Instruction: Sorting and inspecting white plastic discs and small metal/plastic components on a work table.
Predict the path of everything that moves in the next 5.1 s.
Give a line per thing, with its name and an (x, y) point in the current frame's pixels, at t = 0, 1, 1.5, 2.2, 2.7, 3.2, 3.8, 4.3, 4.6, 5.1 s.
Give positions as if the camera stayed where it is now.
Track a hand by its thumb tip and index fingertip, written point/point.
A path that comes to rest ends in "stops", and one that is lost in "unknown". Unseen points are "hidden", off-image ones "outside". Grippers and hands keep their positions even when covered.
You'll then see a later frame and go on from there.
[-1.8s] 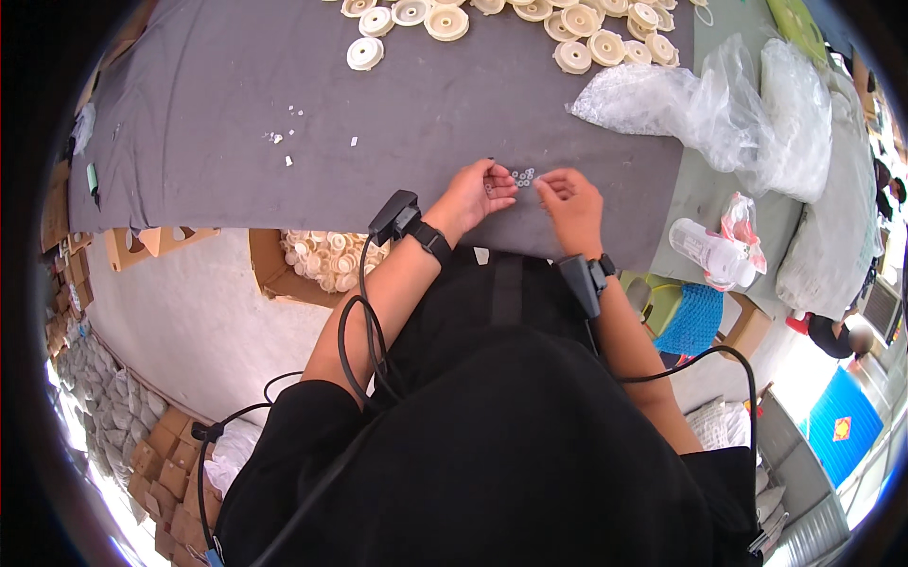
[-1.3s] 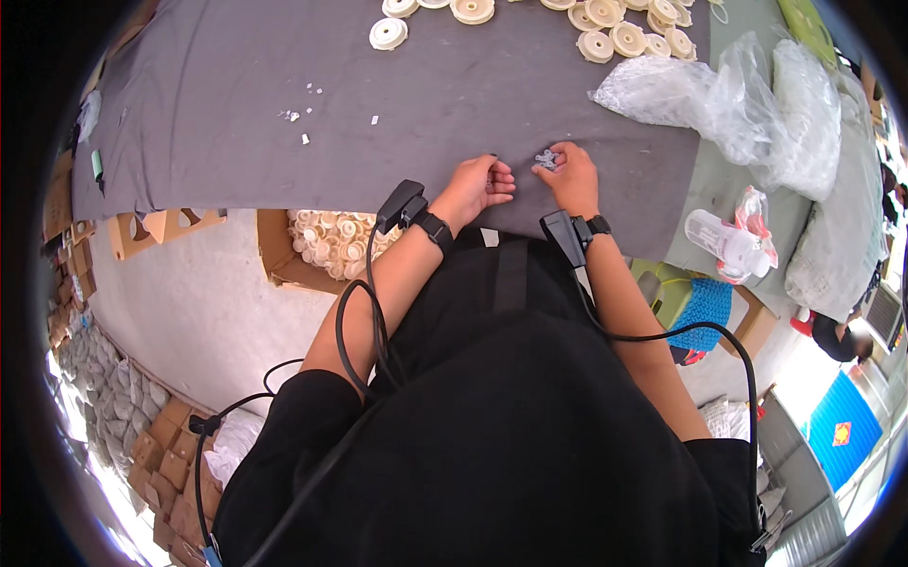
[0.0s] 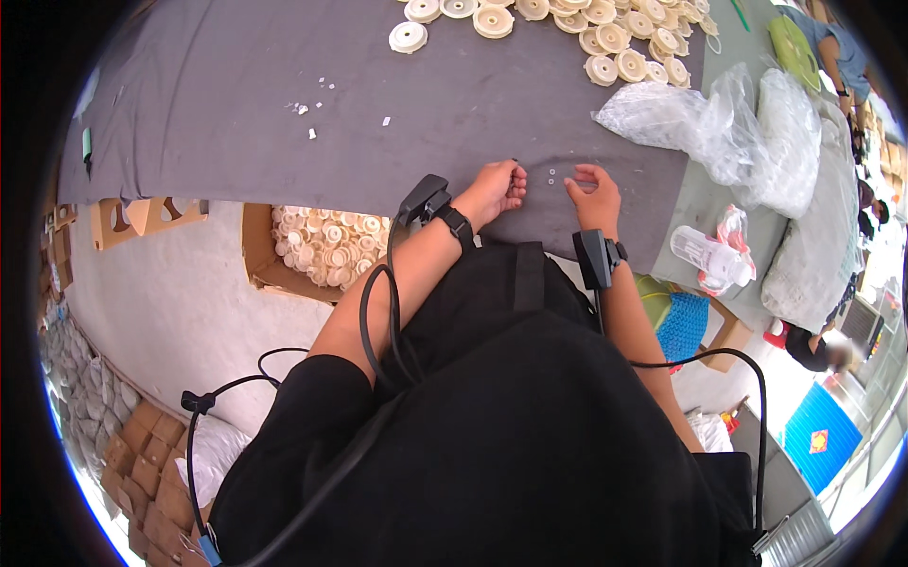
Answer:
left hand: (518, 165)/(525, 176) (505, 168)/(517, 179) (505, 164)/(509, 177) (629, 268)/(616, 262) (638, 426)/(632, 417) (586, 286)/(582, 277) (664, 374)/(664, 370) (654, 349)/(653, 347) (705, 352)/(697, 353) (715, 380)/(708, 385)
right hand: (568, 183)/(577, 175) (531, 179)/(535, 174) (500, 189)/(505, 184) (639, 261)/(616, 244) (641, 423)/(644, 414) (539, 415)/(535, 411) (635, 435)/(632, 433) (669, 424)/(667, 423) (715, 391)/(712, 390) (734, 350)/(730, 346)

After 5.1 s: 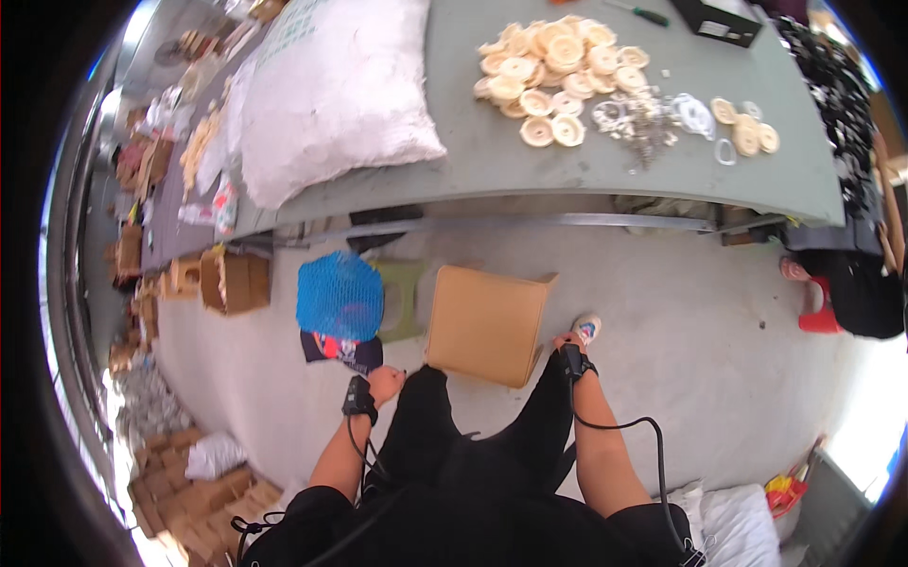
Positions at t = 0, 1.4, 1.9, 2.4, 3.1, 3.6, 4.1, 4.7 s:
tan square stool: (485, 325) (571, 331) (603, 289) stops
cream plastic disc: (567, 130) (567, 130) (567, 130) (567, 130) (567, 130) (567, 130) (567, 111) (555, 118)
left hand: (403, 372)/(394, 381) (514, 292)/(512, 292) (573, 244)/(568, 252) (626, 140)/(615, 145) (591, 115)/(606, 116) (596, 111)/(599, 100) (564, 127)/(556, 115) (558, 122)/(540, 108)
right hand: (555, 340)/(561, 338) (607, 323)/(616, 322) (612, 235)/(614, 224) (600, 225)/(598, 224) (608, 223)/(605, 222) (619, 223)/(615, 220) (647, 142)/(648, 137) (676, 135)/(681, 125)

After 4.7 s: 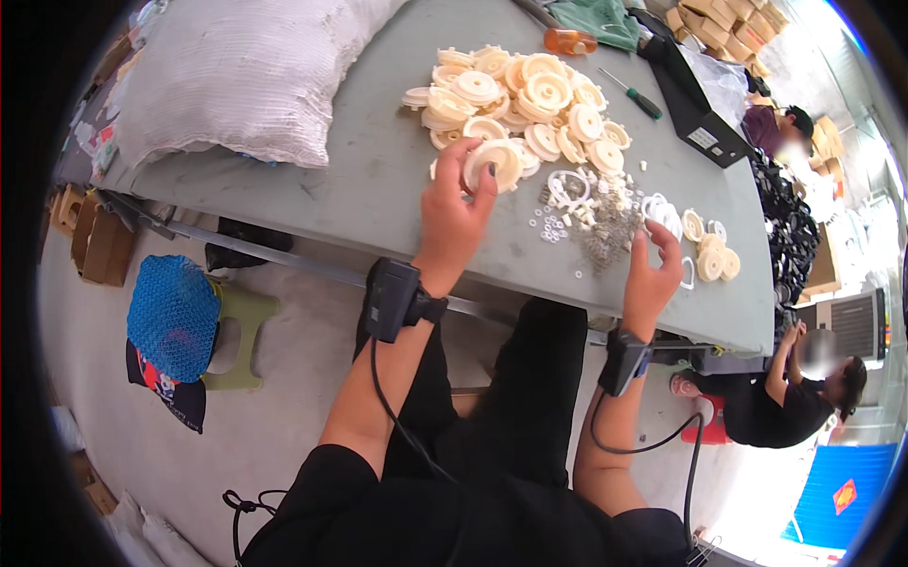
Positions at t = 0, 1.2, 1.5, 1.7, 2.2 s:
cream plastic disc: (494, 166) (483, 165) (476, 167) stops
bunch of white plastic rings: (661, 215) (662, 220) (658, 200) (681, 176) (662, 180)
right hand: (639, 238)/(648, 227) (659, 235)/(670, 206) (663, 214)/(669, 195) (681, 187)/(688, 173) (672, 184)/(684, 167)

